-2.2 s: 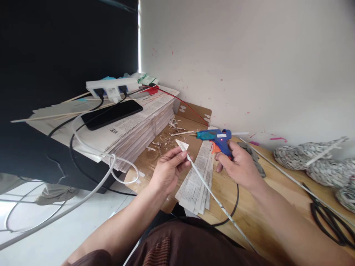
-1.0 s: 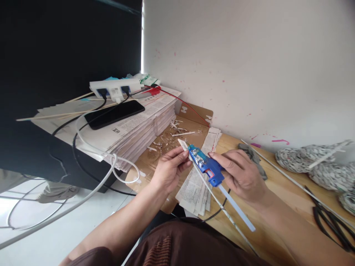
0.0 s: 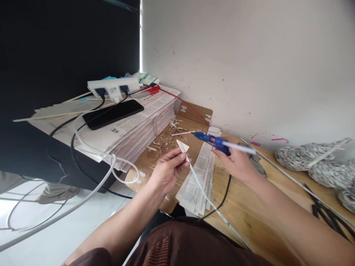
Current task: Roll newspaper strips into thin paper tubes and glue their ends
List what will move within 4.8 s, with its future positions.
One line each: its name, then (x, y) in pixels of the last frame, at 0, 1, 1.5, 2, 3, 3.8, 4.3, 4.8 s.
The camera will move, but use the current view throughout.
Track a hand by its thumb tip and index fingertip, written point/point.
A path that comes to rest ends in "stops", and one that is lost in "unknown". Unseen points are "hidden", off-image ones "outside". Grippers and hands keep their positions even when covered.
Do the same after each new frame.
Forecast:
blue hot glue gun: (216, 143) (190, 135) (183, 133) stops
thin rolled paper tube: (211, 202) (211, 205) (210, 203) (223, 204) (289, 233) (300, 241) (291, 237) (307, 252)
left hand: (186, 155)/(185, 151) (190, 159)/(189, 155) (189, 159)/(187, 155) (197, 155)/(195, 151) (244, 164)/(239, 163) (248, 168)/(242, 166) (246, 169)/(240, 168) (244, 169)/(241, 166)
right hand: (215, 150)/(213, 141) (192, 137)/(194, 146) (185, 135)/(189, 142) (204, 153)/(203, 165) (252, 182)/(246, 191) (256, 185)/(250, 197) (258, 188)/(250, 199) (260, 188)/(253, 203)

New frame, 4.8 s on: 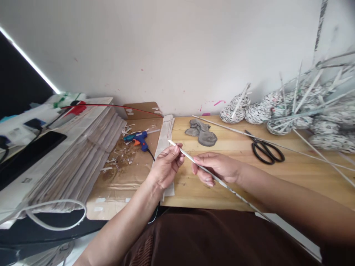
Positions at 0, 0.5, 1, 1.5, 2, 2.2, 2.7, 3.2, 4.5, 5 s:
thin rolled paper tube: (231, 190) (226, 165) (227, 168) (228, 187) (222, 187) (224, 188) (225, 192) (226, 189) (221, 185) (220, 185)
left hand: (180, 147)/(180, 146) (163, 142)/(164, 142) (161, 141)/(163, 143) (162, 140)/(164, 142) (164, 142)/(168, 142) (164, 143)/(167, 143) (161, 143)/(165, 143) (166, 145)/(169, 144) (172, 146)/(173, 146) (170, 146)/(171, 146)
right hand: (193, 158)/(194, 173) (204, 159)/(205, 167) (209, 160)/(208, 172) (204, 168)/(208, 180) (194, 165)/(200, 178) (196, 165)/(203, 180) (201, 170)/(205, 183) (195, 168)/(200, 177) (189, 158)/(192, 173) (189, 157)/(195, 173)

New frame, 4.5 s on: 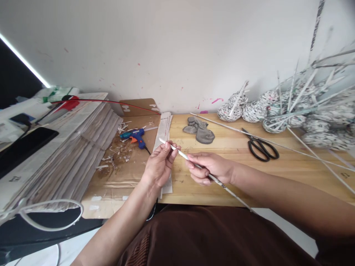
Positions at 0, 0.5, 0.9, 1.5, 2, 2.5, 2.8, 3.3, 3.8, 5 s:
thin rolled paper tube: (219, 182) (217, 181) (240, 159) (267, 141) (254, 137) stops
crumpled gray cloth: (199, 131) (199, 131) (199, 131) (199, 131) (199, 131) (199, 131) (199, 131) (199, 131) (199, 131) (200, 140)
long newspaper strip: hidden hidden hidden hidden (161, 144) (156, 151) (155, 156) (162, 157) (173, 158) (180, 165)
left hand: (170, 144)/(171, 143) (168, 144)/(169, 143) (163, 145)/(165, 141) (151, 152)/(152, 154) (164, 161)/(161, 151) (148, 161)/(144, 162) (149, 170)/(140, 169) (152, 164)/(147, 167) (170, 157)/(166, 150) (188, 139)/(187, 143)
right hand: (187, 156)/(190, 170) (188, 154)/(193, 170) (214, 151)/(213, 157) (225, 123)/(221, 119) (185, 148)/(183, 151) (186, 148)/(184, 150) (186, 149)/(184, 150) (186, 147)/(184, 149) (181, 154)/(179, 156) (194, 134)/(192, 138)

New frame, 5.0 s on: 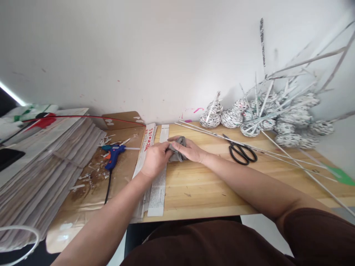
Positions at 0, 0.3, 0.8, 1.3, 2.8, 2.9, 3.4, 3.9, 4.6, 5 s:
crumpled gray cloth: (177, 149) (175, 150) (186, 137) stops
long newspaper strip: (160, 177) (160, 177) (160, 177) (160, 163) (163, 134) (163, 135) (161, 131) (161, 139) (148, 186) (146, 192)
left hand: (169, 149)/(169, 153) (171, 151)/(168, 154) (163, 153)/(160, 148) (162, 154)/(156, 155) (142, 146)/(143, 140) (143, 153)/(143, 143) (143, 152)/(143, 142) (141, 145)/(141, 146) (120, 140)/(118, 138) (120, 147)/(117, 146)
right hand: (172, 144)/(173, 148) (169, 146)/(174, 151) (186, 131)/(188, 129) (169, 152)/(175, 157) (177, 141)/(180, 142) (178, 141)/(179, 141) (176, 141)/(175, 134) (171, 161)/(170, 163) (169, 213)/(164, 218) (173, 225)/(168, 236)

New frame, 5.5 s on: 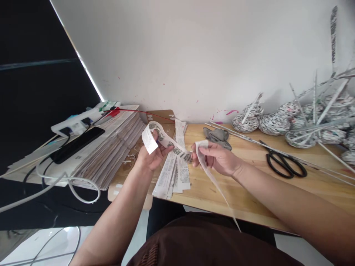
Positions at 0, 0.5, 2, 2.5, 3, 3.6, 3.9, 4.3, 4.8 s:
long newspaper strip: (184, 154) (185, 151) (187, 163) (169, 174) (173, 188) (191, 177) (192, 178) (192, 175) (192, 172)
left hand: (159, 132)/(161, 133) (164, 134)/(167, 135) (170, 194)/(174, 185) unknown
right hand: (200, 147)/(193, 148) (201, 146)/(196, 143) (212, 132)/(211, 135) (203, 139)/(204, 141) (195, 153)/(195, 155) (213, 136)/(213, 129) (219, 135)/(220, 139) stops

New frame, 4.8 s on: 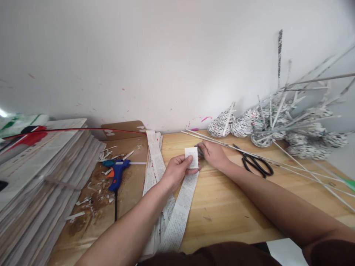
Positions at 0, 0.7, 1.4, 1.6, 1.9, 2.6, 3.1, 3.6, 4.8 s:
crumpled gray cloth: (200, 151) (189, 143) stops
right hand: (199, 144)/(200, 150) (197, 151)/(191, 156) (193, 157)/(188, 160) (194, 154)/(188, 158) (194, 154)/(191, 159) (195, 151)/(195, 158) (195, 155)/(191, 158) (195, 155)/(194, 158) (196, 155)/(195, 159)

